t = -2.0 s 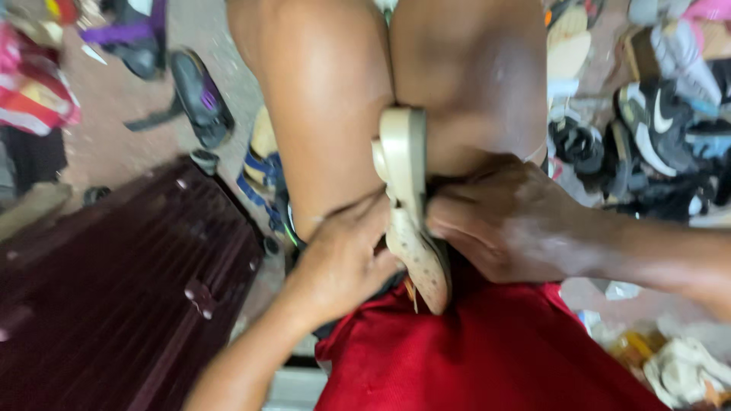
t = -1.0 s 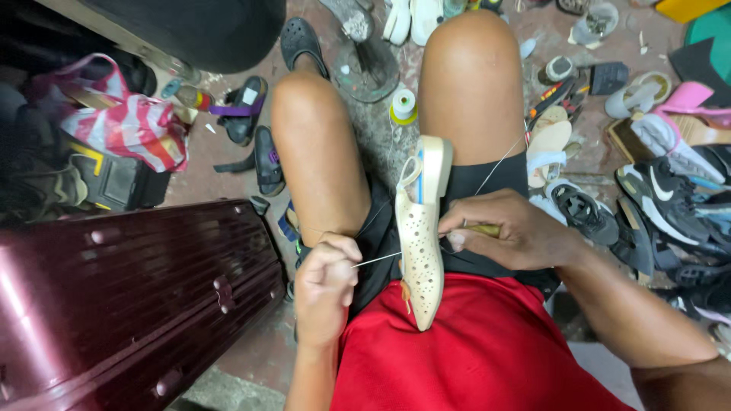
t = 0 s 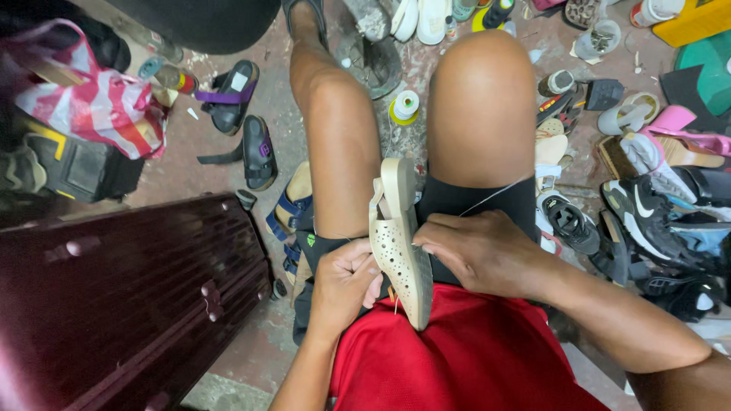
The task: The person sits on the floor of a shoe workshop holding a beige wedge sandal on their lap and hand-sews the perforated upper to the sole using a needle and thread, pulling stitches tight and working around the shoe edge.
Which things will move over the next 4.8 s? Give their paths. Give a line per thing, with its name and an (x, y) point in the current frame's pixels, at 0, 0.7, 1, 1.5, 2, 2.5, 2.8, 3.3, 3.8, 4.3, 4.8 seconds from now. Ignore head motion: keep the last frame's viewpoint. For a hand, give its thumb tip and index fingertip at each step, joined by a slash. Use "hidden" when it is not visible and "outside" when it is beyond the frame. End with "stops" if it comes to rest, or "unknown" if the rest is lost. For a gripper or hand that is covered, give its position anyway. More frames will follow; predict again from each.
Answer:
beige perforated sandal: (400, 240) (371, 229) (376, 228) (379, 220) (397, 222) (387, 205) (387, 211) (394, 198) (390, 198) (396, 203) (397, 204)
wooden-handled stitching awl: hidden hidden hidden hidden (439, 221) hidden hidden hidden (483, 242) hidden hidden
white sewing thread: (491, 196) (457, 195) (458, 184) (469, 185) (363, 231) (425, 222) (425, 226) (435, 229) (437, 233) (450, 206) (428, 197)
left hand: (378, 256)/(389, 249) (361, 250)/(372, 253) (361, 246)/(374, 244) (354, 243)/(366, 228) (353, 235)/(341, 238) (426, 253)/(395, 189) (412, 260)/(387, 195) (410, 232)/(415, 217) (401, 242)/(409, 192) (420, 256)/(396, 170) (422, 248)/(401, 170)
right hand: (431, 253)/(421, 244) (400, 245)/(397, 232) (393, 235)/(402, 225) (390, 233)/(429, 226) (438, 225)/(480, 217) (448, 229)/(491, 228) (453, 235)/(505, 238) (438, 262)/(470, 243) (452, 254)/(450, 245) (569, 177)/(576, 164) (457, 254)/(445, 219)

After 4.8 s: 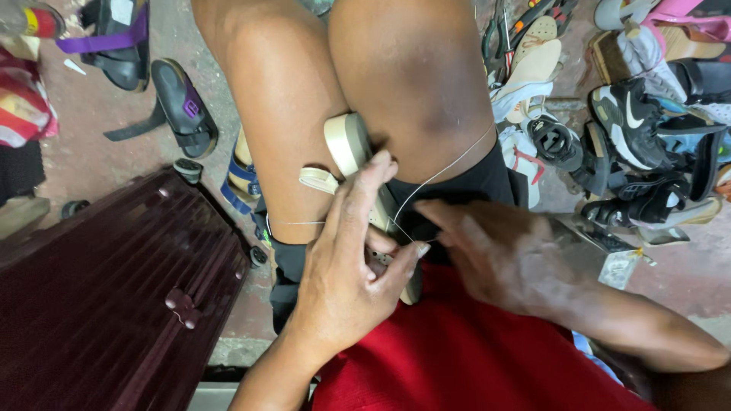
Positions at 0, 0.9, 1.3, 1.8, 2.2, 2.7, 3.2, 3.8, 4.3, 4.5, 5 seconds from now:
wooden-handled stitching awl: hidden (421, 219) (424, 224) (444, 215) (465, 205) (442, 193) (449, 166) (395, 220) (389, 219) (399, 217) (404, 220)
white sewing thread: (417, 192) (299, 240) (316, 222) (393, 212) (417, 202) (479, 120) (417, 175) (441, 161) (433, 134) stops
left hand: (415, 253)/(377, 162) (237, 256)/(245, 289) (294, 237)/(281, 226) (362, 235)/(352, 241) (361, 239)/(344, 234) (370, 238)/(354, 229) (370, 237)/(355, 197) (350, 230)/(340, 207) (349, 235)/(341, 208) (348, 241)/(349, 206) (367, 249)/(370, 219)
right hand: (453, 237)/(437, 202) (383, 255)/(394, 184) (389, 263)/(409, 168) (403, 268)/(402, 195) (445, 212)/(458, 211) (421, 197)/(440, 207) (466, 176)/(444, 198) (436, 230)/(402, 206) (437, 230)/(391, 206) (445, 226)/(406, 205) (436, 225)/(409, 213)

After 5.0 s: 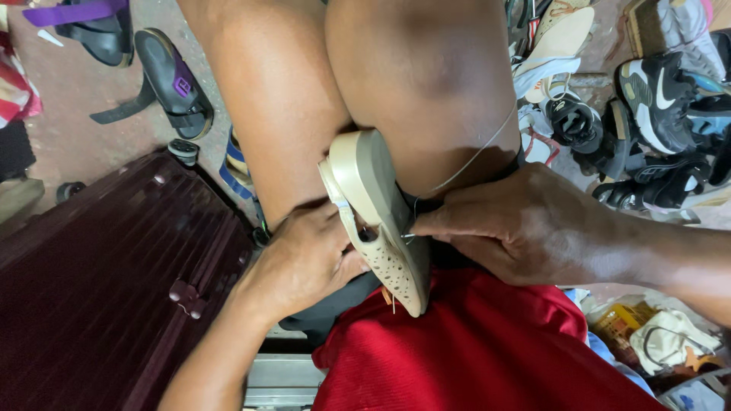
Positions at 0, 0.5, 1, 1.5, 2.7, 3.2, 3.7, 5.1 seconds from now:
beige perforated sandal: (379, 220) (380, 216) (379, 216) (381, 214) (515, 203) (460, 244) (409, 263) (352, 241)
wooden-handled stitching awl: (413, 235) (404, 232) hidden hidden hidden hidden hidden (385, 264)
white sewing thread: (463, 169) (463, 169) (463, 169) (463, 169) (418, 243) (482, 173) stops
left hand: (374, 258)/(377, 228) (380, 256)/(385, 233) (375, 249)/(381, 227) (382, 250)/(384, 213) (414, 278)/(371, 213) (499, 309)/(436, 174) (423, 257)/(405, 215) (319, 186)/(396, 183)
right hand: (447, 241)/(419, 228) (427, 247)/(409, 230) (422, 246)/(411, 228) (421, 224)/(428, 224) (510, 149)/(491, 144) (473, 193)/(464, 183) (445, 284)/(448, 270) (422, 266)/(386, 260)

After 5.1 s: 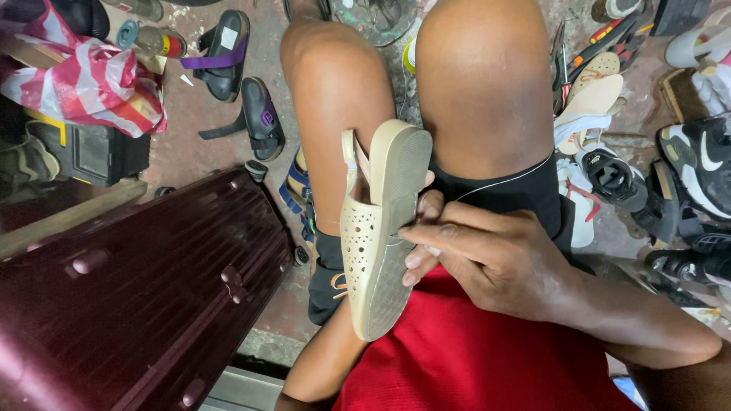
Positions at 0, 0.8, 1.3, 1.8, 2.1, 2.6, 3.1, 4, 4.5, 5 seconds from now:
beige perforated sandal: (383, 228) (421, 225) (410, 225) (408, 214) (408, 218) (423, 221) (424, 220) (407, 220) (404, 222) (408, 213)
wooden-handled stitching awl: (405, 236) (425, 229) (434, 226) (446, 222) (453, 220) (466, 217) (478, 216) (431, 221) hidden hidden
white sewing thread: (497, 183) (497, 183) (497, 183) (438, 197) (406, 204) (358, 216) (348, 241) (501, 180) (484, 189) (440, 206)
left hand: (362, 183)/(423, 180) (425, 236)/(384, 217) (404, 255)/(402, 211) (400, 245)/(397, 216) (401, 242)/(400, 212) (391, 257)/(377, 241) (303, 234)/(291, 229) (377, 238)/(385, 228) (386, 246)/(389, 237) (408, 256)/(383, 201)
right hand: (437, 245)/(407, 230) (483, 232)/(452, 217) (465, 230)/(438, 221) (438, 230)/(417, 212) (428, 232)/(433, 222) (464, 228)/(450, 220) (465, 228)/(450, 219) (449, 233)/(433, 219) (447, 242)/(466, 225) (447, 227)/(509, 216)

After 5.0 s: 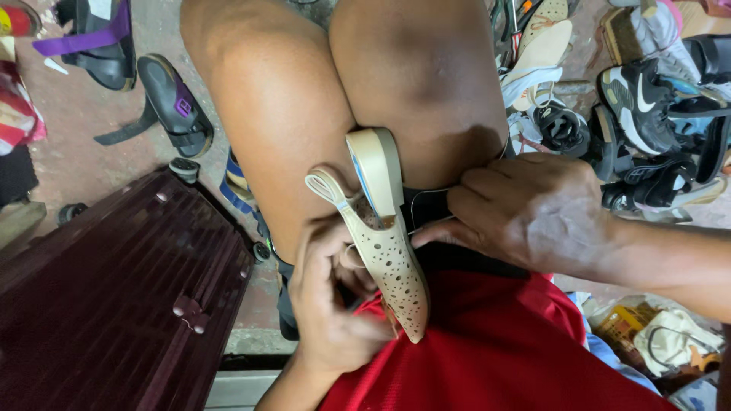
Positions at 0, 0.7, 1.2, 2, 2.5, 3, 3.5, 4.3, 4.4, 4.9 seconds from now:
wooden-handled stitching awl: hidden hidden (494, 268) (467, 250) (451, 239) (430, 234) (443, 227) (468, 214) (466, 215) (424, 227)
white sewing thread: (413, 208) (450, 221) (454, 261) (447, 210) (413, 232) (322, 245) (413, 245) (414, 240) (408, 243) (416, 230)
left hand: (391, 282)/(353, 224) (441, 260)/(446, 236) (422, 287)/(434, 229) (459, 282)/(420, 193) (364, 261)/(344, 278) (306, 262)/(294, 253) (365, 268)/(362, 263) (371, 256)/(367, 234) (369, 256)/(368, 238) (388, 256)/(360, 228)
right hand: (428, 238)/(492, 218) (467, 257)/(529, 226) (484, 281)/(488, 266) (505, 232)/(487, 214) (413, 289)/(420, 199) (401, 289)/(413, 183) (417, 285)/(422, 221) (452, 222)/(468, 234) (442, 221)/(463, 232) (493, 203)/(459, 206)

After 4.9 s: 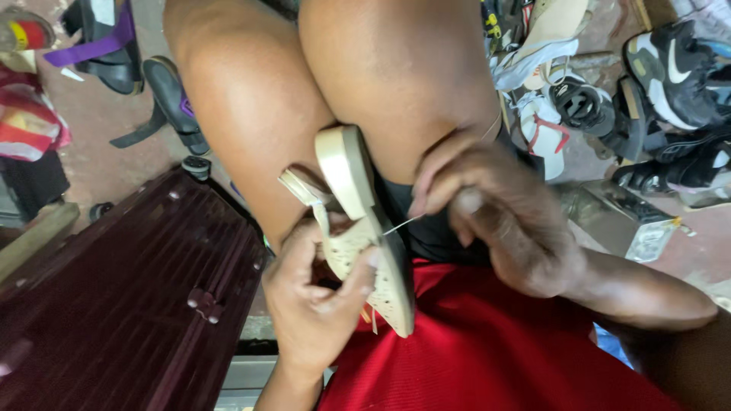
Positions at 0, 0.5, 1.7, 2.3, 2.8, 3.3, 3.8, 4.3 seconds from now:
beige perforated sandal: (365, 231) (351, 236) (363, 225) (367, 222) (361, 221) (374, 226) (362, 230) (356, 232)
wooden-handled stitching awl: (405, 224) (371, 235) (393, 226) (389, 223) (385, 220) (431, 213) (394, 220) (383, 223)
white sewing thread: (400, 226) (473, 164) (473, 164) (473, 164) (382, 207) (303, 244) (323, 262) (470, 154)
left hand: (373, 253)/(343, 226) (341, 255)/(335, 218) (360, 248)/(335, 207) (365, 244)/(346, 202) (363, 247)/(351, 207) (211, 242)/(218, 244) (303, 277)/(297, 271) (329, 244)/(332, 224)
right hand: (469, 199)/(437, 202) (420, 248)/(382, 227) (441, 236)/(399, 210) (417, 238)/(381, 215) (400, 227)/(399, 217) (432, 221)/(421, 211) (413, 221)/(401, 210) (400, 232)/(391, 222)

